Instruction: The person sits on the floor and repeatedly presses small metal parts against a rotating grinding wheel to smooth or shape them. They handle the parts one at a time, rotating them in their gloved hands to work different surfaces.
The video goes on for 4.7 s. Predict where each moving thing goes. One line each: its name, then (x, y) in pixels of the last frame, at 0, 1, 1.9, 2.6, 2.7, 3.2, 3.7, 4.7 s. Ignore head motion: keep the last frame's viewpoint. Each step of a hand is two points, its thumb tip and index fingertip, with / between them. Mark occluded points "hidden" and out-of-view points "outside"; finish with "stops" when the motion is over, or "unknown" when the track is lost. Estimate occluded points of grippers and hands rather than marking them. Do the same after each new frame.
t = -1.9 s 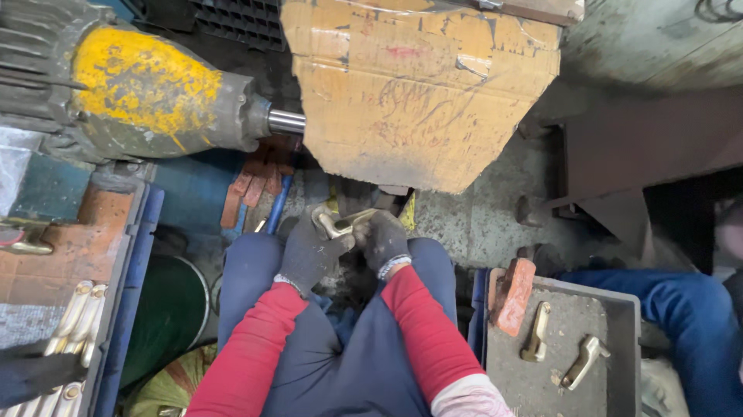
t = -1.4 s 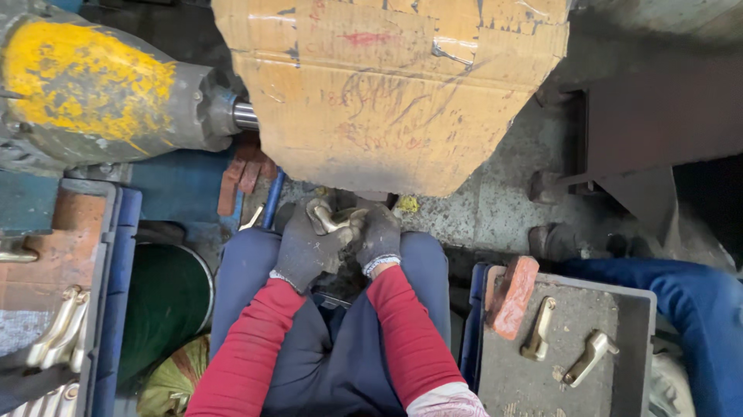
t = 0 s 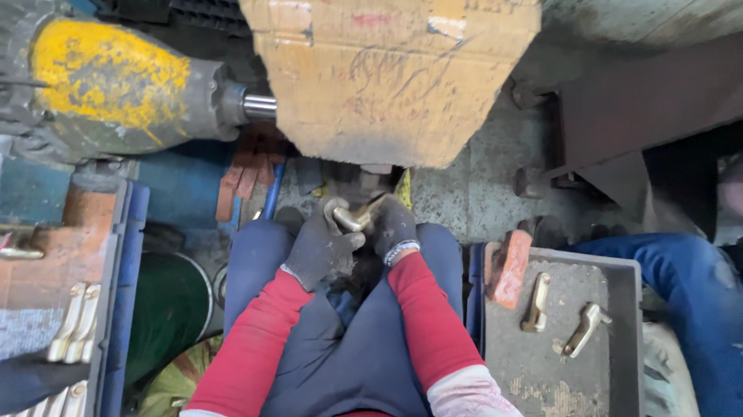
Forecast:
brass lever handle: (356, 219) (373, 228) (357, 197) (375, 227) (377, 222) (380, 221) (375, 218) (363, 222)
left hand: (360, 239)/(347, 205) (363, 250)/(366, 224) (326, 195)/(337, 199) (364, 247)/(366, 227) (364, 244)/(368, 226) (365, 231)/(365, 214) (364, 219)/(364, 202) (361, 215)/(354, 207)
right hand: (367, 216)/(374, 209) (359, 229)/(359, 207) (387, 207)/(385, 207) (358, 232)/(374, 195) (356, 230)/(366, 194) (354, 231)/(370, 194) (348, 234)/(358, 205) (351, 208)/(359, 194)

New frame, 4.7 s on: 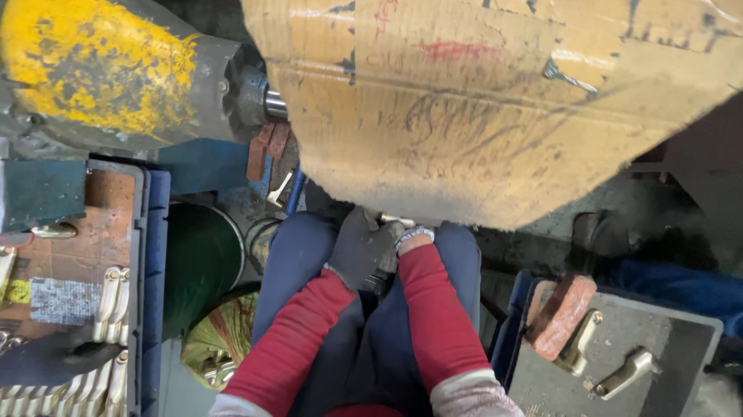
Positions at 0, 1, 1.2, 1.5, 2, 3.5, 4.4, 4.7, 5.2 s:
brass lever handle: (398, 220) (430, 382) (429, 389) (427, 385) (418, 304) (402, 274) (424, 215) (418, 205) (410, 224)
red polishing compound bar: (563, 316) (563, 316) (563, 316) (563, 316) (563, 316) (563, 316) (598, 298) (440, 269) (439, 253)
left hand: (398, 229)/(391, 217) outside/(401, 372) outside/(400, 375) outside/(399, 379) (398, 376)/(405, 347) (406, 312)/(409, 261) (427, 244)/(409, 221) (412, 218)/(408, 211) (415, 220)/(411, 210)
right hand: (385, 192)/(395, 175) (450, 329)/(460, 330) (477, 353)/(463, 321) (482, 342)/(465, 311) (435, 237)/(422, 226) (429, 261)/(410, 252) (609, 289)/(655, 260) (448, 242)/(445, 226) (425, 240)/(439, 222)

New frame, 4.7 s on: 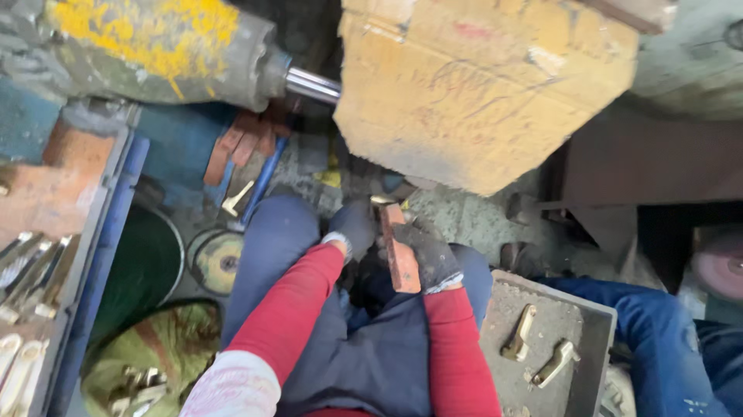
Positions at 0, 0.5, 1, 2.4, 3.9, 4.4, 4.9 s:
brass lever handle: (380, 202) (376, 209) (371, 220) (401, 245) (397, 209) (402, 221) (394, 216)
red polishing compound bar: (399, 248) (396, 238) (534, 281) (515, 307) stops
left hand: (374, 212)/(370, 207) (377, 212)/(373, 205) (372, 247)/(370, 231) (390, 270)/(405, 239) (390, 208)/(394, 209) (396, 218)/(393, 217) (392, 209)/(388, 204)
right hand: (411, 217)/(408, 207) (390, 221)/(402, 207) (523, 264)/(559, 272) (395, 248)/(410, 247) (402, 222)/(411, 218) (404, 231)/(406, 223) (402, 230)/(410, 231)

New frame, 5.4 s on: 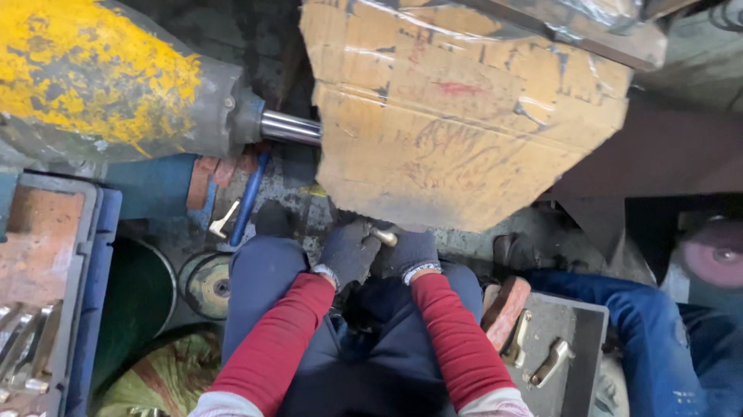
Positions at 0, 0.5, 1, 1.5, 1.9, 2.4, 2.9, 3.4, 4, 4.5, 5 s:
brass lever handle: (384, 237) (393, 244) (380, 235) (389, 244) (377, 237) (386, 246) (374, 246) (382, 254) (384, 259) (370, 253) (378, 260)
left hand: (376, 234)/(372, 228) (384, 247)/(388, 243) (370, 235)/(371, 231) (379, 247)/(379, 244) (366, 237)/(365, 238) (373, 248)/(373, 240) (367, 246)/(368, 242) (371, 245)/(370, 247) (371, 247)/(371, 238) (362, 236)/(361, 238) (367, 248)/(367, 246)
right hand: (384, 248)/(372, 230) (385, 250)/(390, 237) (375, 253)/(369, 229) (377, 269)/(374, 230) (361, 256)/(360, 224) (359, 267)/(364, 227) (358, 275)/(359, 235) (354, 273)/(363, 227) (354, 288)/(353, 247) (341, 273)/(341, 278) (355, 276)/(346, 271)

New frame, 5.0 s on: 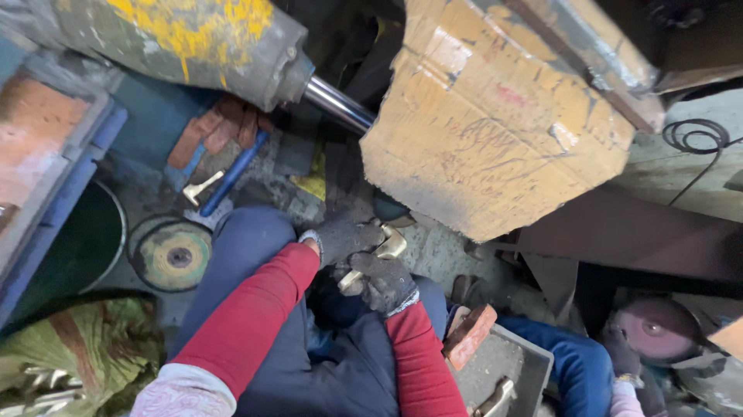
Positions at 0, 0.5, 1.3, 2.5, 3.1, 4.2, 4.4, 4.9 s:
brass lever handle: (384, 250) (383, 251) (362, 236) (398, 242) (392, 250) (390, 236) (385, 234) (392, 238)
left hand: (378, 236)/(374, 237) (377, 231)/(371, 229) (359, 226)/(361, 219) (390, 242)/(381, 240) (385, 239)/(378, 235) (384, 240)/(374, 230) (377, 234)/(369, 230) (379, 233)/(373, 227)
right hand: (359, 260)/(351, 253) (363, 262)/(355, 270) (349, 234)/(338, 238) (400, 240)/(406, 227) (367, 281)/(357, 277) (383, 243)/(386, 229) (378, 246)/(380, 233) (366, 270)/(356, 269)

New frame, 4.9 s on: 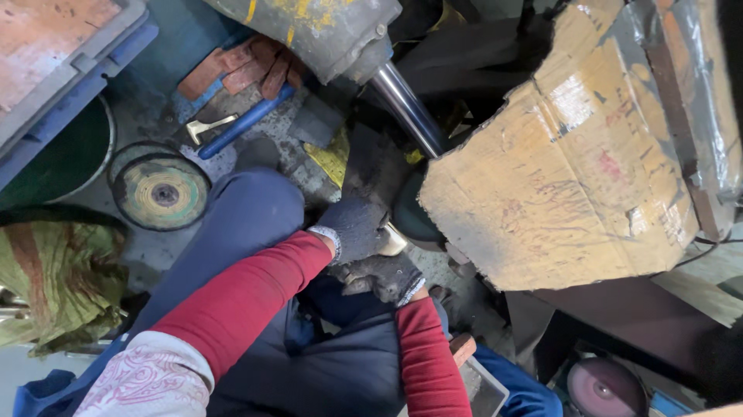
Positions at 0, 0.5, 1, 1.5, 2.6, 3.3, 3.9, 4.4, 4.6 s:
brass lever handle: (390, 244) (396, 246) (387, 245) (405, 254) (410, 275) (404, 244) (406, 253) (410, 281) (410, 253)
left hand: (380, 237)/(374, 228) (390, 235)/(380, 225) (382, 241)/(378, 232) (402, 286)/(408, 266) (404, 305)/(415, 260) (411, 260)/(401, 251) (413, 274)/(412, 258) (402, 309)/(427, 262) (406, 279)/(403, 251)
right hand: (353, 268)/(342, 264) (375, 254)/(356, 266) (366, 249)/(349, 258) (415, 260)/(420, 255) (404, 290)/(420, 278) (386, 260)/(400, 230) (382, 269)/(398, 247) (409, 290)/(409, 277) (387, 269)/(398, 248)

